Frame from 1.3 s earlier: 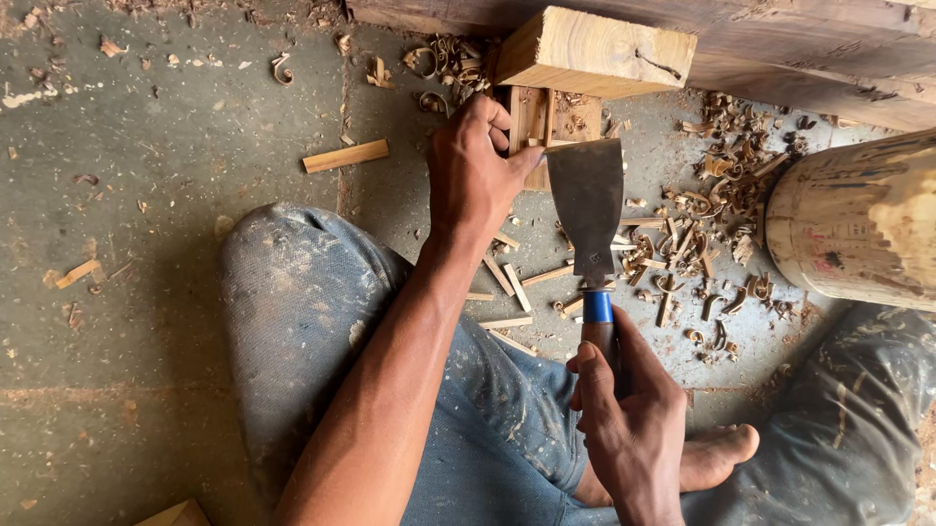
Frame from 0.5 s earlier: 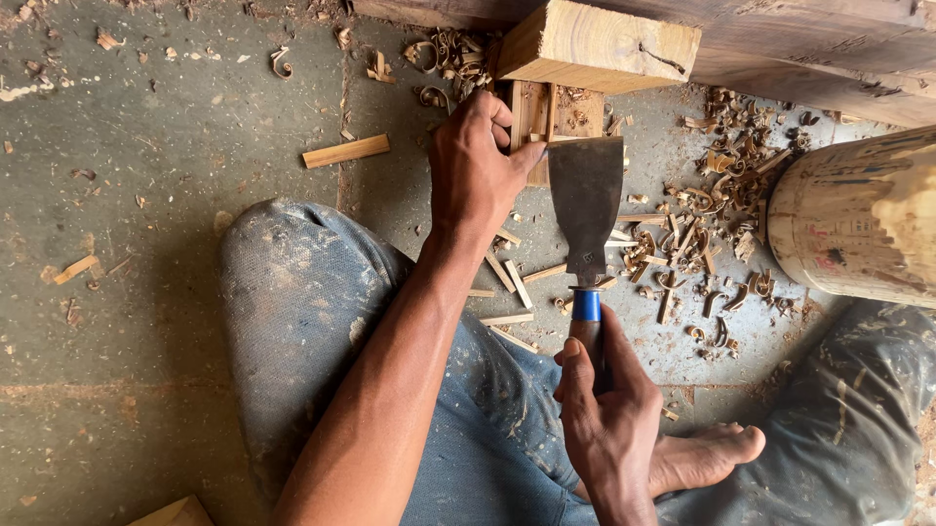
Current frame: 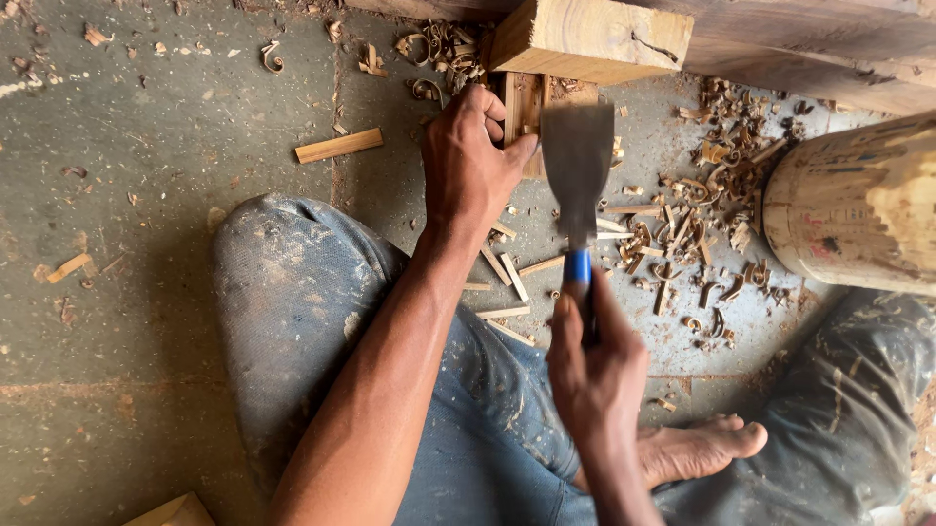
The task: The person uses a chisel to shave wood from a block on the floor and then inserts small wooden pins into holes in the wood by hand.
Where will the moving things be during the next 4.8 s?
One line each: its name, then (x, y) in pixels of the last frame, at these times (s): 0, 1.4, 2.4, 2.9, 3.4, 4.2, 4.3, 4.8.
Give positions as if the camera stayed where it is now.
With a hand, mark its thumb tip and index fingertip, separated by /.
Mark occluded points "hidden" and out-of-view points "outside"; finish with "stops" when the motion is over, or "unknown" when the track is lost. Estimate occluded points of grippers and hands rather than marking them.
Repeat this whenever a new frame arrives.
wide chisel with blue-collared handle: (578, 224) (583, 241) (580, 257) (580, 241) (580, 243) (575, 219) (572, 237) (567, 213)
right hand: (565, 303)/(591, 266) (578, 323)/(591, 287) (572, 334)/(589, 293) (575, 320)/(585, 282) (574, 327)/(590, 286) (574, 299)/(582, 263) (571, 307)/(577, 271) (568, 280)/(556, 257)

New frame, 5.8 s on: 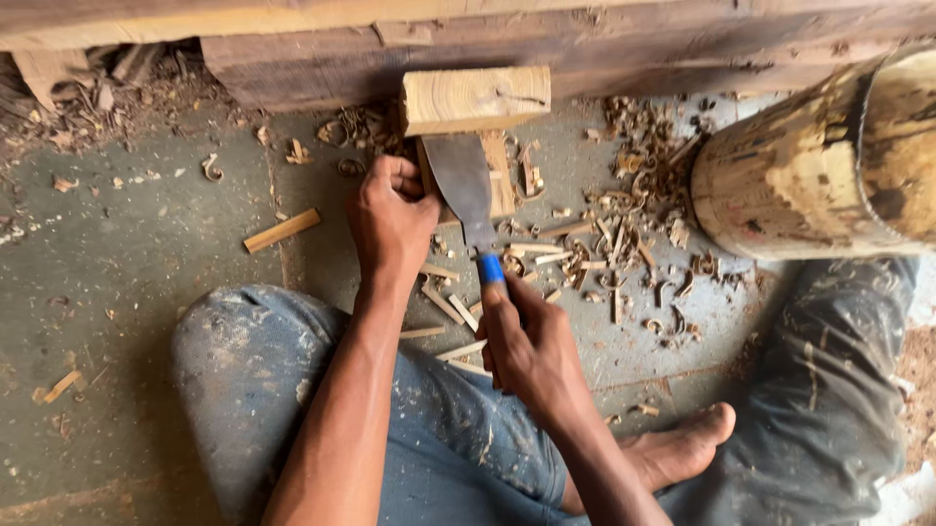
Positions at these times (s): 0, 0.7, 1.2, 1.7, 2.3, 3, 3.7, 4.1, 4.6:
wide chisel with blue-collared handle: (480, 232) (483, 268) (488, 274) (567, 317) (389, 418) (574, 322) (563, 331) (563, 331) (564, 318)
thin wooden strip: hidden hidden hidden (480, 194) (385, 255) (458, 218) (478, 179) (485, 180) (478, 178)
left hand: (429, 199)/(412, 176) (437, 192)/(417, 180) (437, 197)/(417, 180) (443, 191)/(441, 187) (359, 230)/(356, 222) (438, 212)/(431, 208) (455, 193)/(449, 194) stops
right hand: (493, 284)/(476, 298) (500, 325)/(482, 338) (510, 326)/(499, 360) (579, 371)/(554, 377) (550, 399)/(548, 392) (586, 348)/(600, 322) (494, 192)/(492, 174) (500, 191)/(501, 163) (557, 367)/(590, 331)

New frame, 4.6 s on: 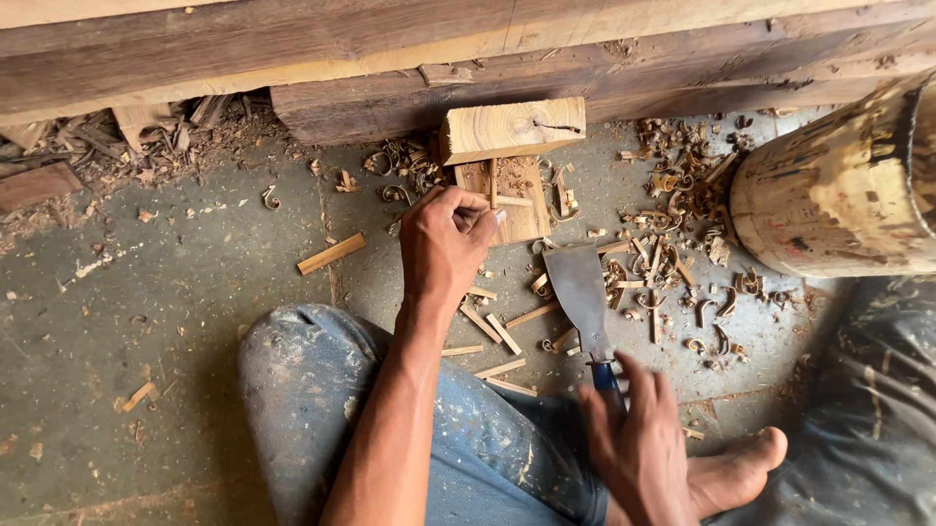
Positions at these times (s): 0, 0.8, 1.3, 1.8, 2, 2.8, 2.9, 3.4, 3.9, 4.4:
wide chisel with blue-collared handle: (595, 340) (521, 305) (509, 293) (512, 281) (506, 261) (498, 261) (506, 282) (515, 295) (514, 287) (510, 286)
left hand: (488, 216)/(481, 214) (456, 215)/(457, 199) (459, 215)/(455, 190) (462, 218)/(450, 192) (471, 214)/(453, 193) (465, 217)/(450, 192) (466, 216)/(449, 194) (466, 217)/(454, 197) (460, 219)/(452, 193) (455, 224)/(454, 197)
right hand: (589, 390)/(623, 353) (538, 380)/(554, 329) (532, 349)/(545, 304) (528, 331)/(541, 294) (527, 321)/(534, 283) (517, 320)/(527, 284) (522, 334)/(534, 297) (537, 358)/(545, 321) (541, 344)/(536, 317) (540, 350)/(535, 318)

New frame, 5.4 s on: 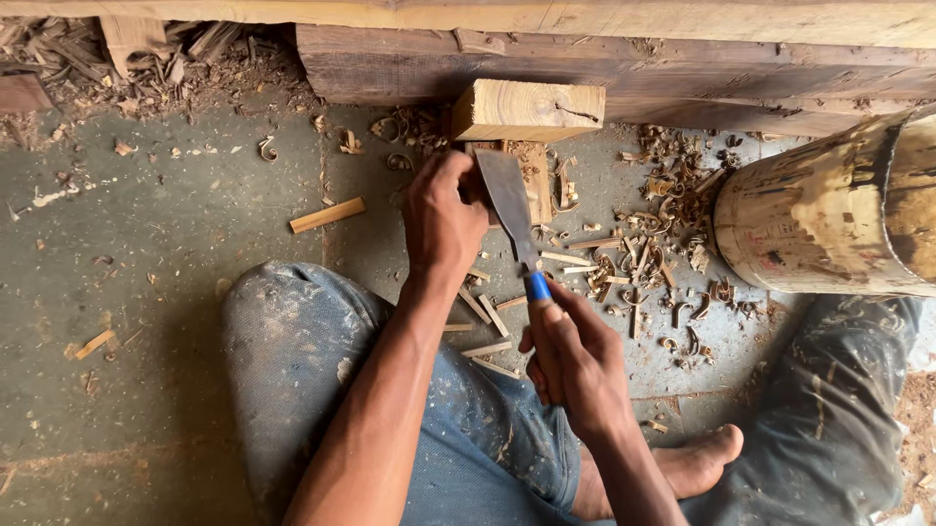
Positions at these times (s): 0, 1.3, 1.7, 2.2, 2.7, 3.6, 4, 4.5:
left hand: (472, 197)/(473, 175) (484, 192)/(476, 181) (489, 187)/(478, 181) (487, 189)/(478, 186) stops
right hand: (552, 312)/(538, 284) (548, 303)/(548, 277) (548, 303)/(554, 273) (545, 305)/(555, 273) (539, 304)/(549, 272) (535, 293)/(542, 266) stops

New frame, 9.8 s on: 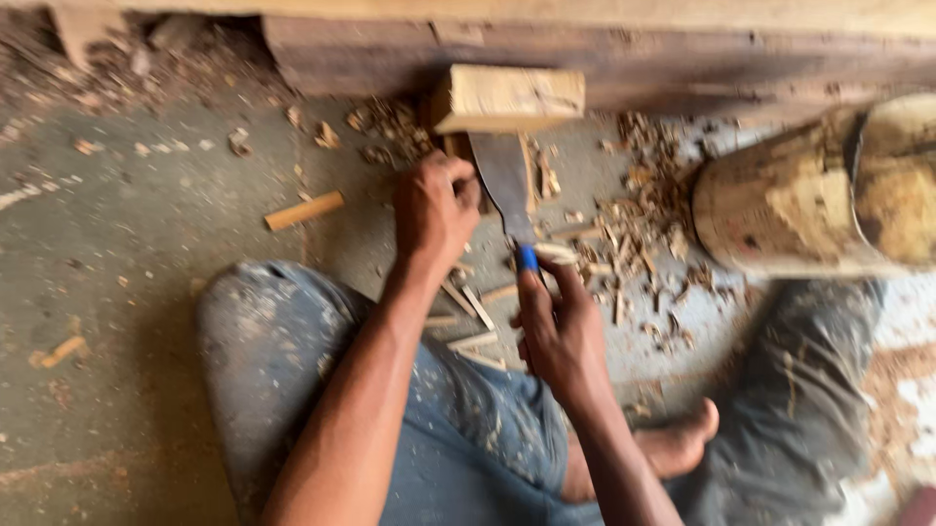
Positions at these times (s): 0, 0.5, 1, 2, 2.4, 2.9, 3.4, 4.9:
wide chisel with blue-collared handle: (518, 226) (518, 229) (528, 245) (526, 221) (524, 230) (530, 251) (524, 218) (604, 269)
left hand: (468, 189)/(469, 183) (475, 184)/(474, 177) (474, 182)/(473, 174) (484, 191)/(481, 189) (478, 190)/(478, 187) (476, 190)/(475, 185) (480, 187)/(480, 193) (485, 194)/(486, 192)
right hand: (529, 285)/(529, 269) (528, 286)/(532, 271) (532, 286)/(533, 269) (535, 285)/(540, 269) (531, 286)/(535, 266) (538, 291)/(538, 268) (537, 282)/(531, 270) (596, 326)/(587, 307)

